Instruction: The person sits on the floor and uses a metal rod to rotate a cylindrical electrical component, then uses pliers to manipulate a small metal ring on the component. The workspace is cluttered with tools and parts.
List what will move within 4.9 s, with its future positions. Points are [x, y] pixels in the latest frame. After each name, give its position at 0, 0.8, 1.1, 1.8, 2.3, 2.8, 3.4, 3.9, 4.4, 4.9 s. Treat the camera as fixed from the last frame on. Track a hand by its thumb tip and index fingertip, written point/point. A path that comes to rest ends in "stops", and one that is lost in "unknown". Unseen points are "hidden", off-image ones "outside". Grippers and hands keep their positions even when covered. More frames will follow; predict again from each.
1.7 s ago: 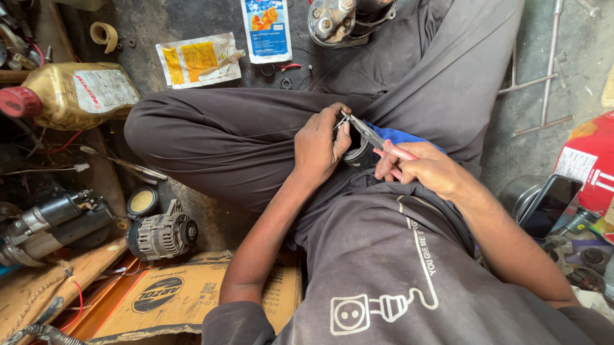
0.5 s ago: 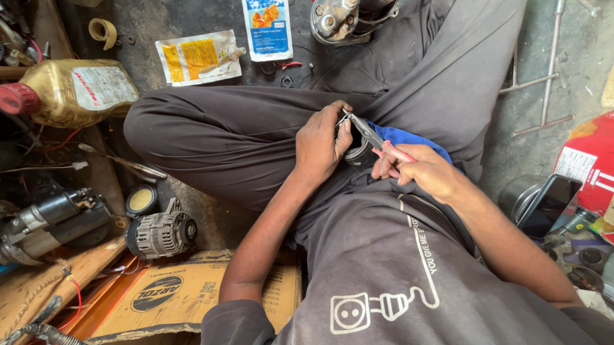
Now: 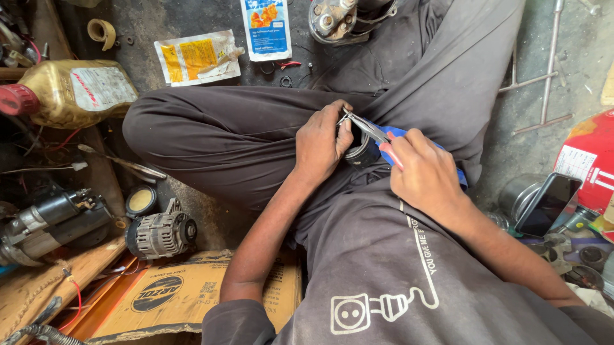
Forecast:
right hand: [396, 158]/[394, 150] [388, 148]/[386, 176] [389, 167]/[392, 174] [396, 164]/[390, 166] [393, 165]/[392, 177] [394, 155]/[394, 147] [387, 159]/[392, 166] [387, 147]/[383, 171] [387, 155]/[391, 161] [391, 163]/[389, 173]

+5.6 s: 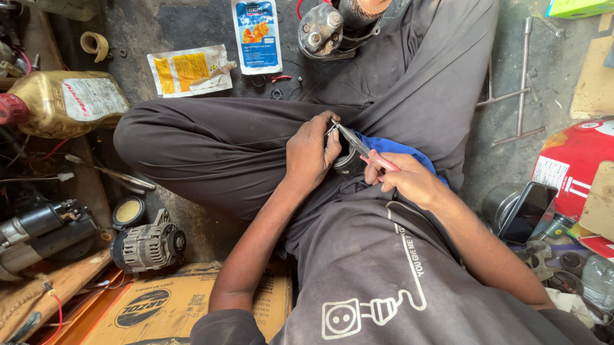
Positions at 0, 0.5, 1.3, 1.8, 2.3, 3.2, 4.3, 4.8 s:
pink-handled needle-nose pliers: [367, 152] [377, 146] [371, 152] [370, 151] [372, 148] [369, 148] [363, 137] [368, 136]
left hand: [338, 131]/[333, 117] [338, 131]/[334, 115] [337, 130]/[333, 116] [338, 131]/[334, 115] [339, 129]/[335, 114] [337, 128]/[334, 114] [334, 108]/[334, 98] [337, 111]/[337, 101]
right hand: [375, 159]/[377, 181] [384, 163]/[380, 152] [380, 169]/[376, 180] [380, 175]/[379, 179] [380, 167]/[379, 162] [377, 165]/[378, 177] [388, 165]/[387, 158] [380, 161]/[386, 158]

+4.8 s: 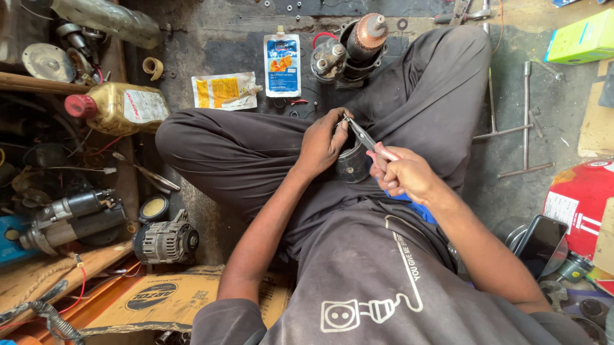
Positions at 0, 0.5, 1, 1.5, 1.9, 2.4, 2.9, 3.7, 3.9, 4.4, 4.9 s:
pink-handled needle-nose pliers: [373, 147] [372, 149] [369, 151] [376, 145] [371, 150] [378, 148] [389, 147] [412, 143] [374, 160] stops
right hand: [383, 170]/[388, 167] [377, 157]/[379, 172] [388, 171]/[375, 164] [384, 163]/[387, 168] [388, 173]/[383, 174] [391, 163]/[395, 162] [442, 206]/[444, 182] [418, 193]/[404, 150] [393, 188]/[371, 167] [383, 166]/[376, 176] [387, 184]/[384, 171]

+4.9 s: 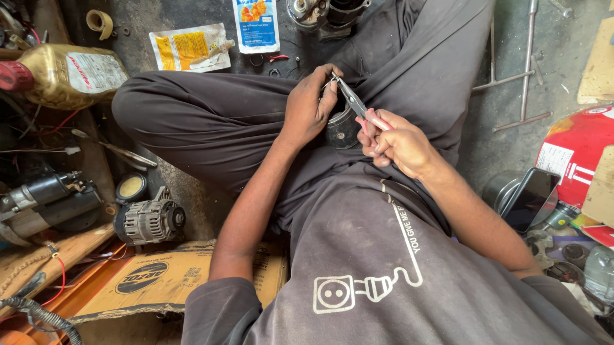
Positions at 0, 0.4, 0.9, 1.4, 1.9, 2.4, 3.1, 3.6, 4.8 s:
right hand: [379, 147]/[375, 132] [378, 135]/[379, 129] [374, 118]/[372, 135] [382, 134]/[379, 123] [377, 132]/[373, 135] [378, 136]/[381, 132] [371, 125]/[369, 139] [377, 140]/[376, 133] [373, 137]/[371, 138]

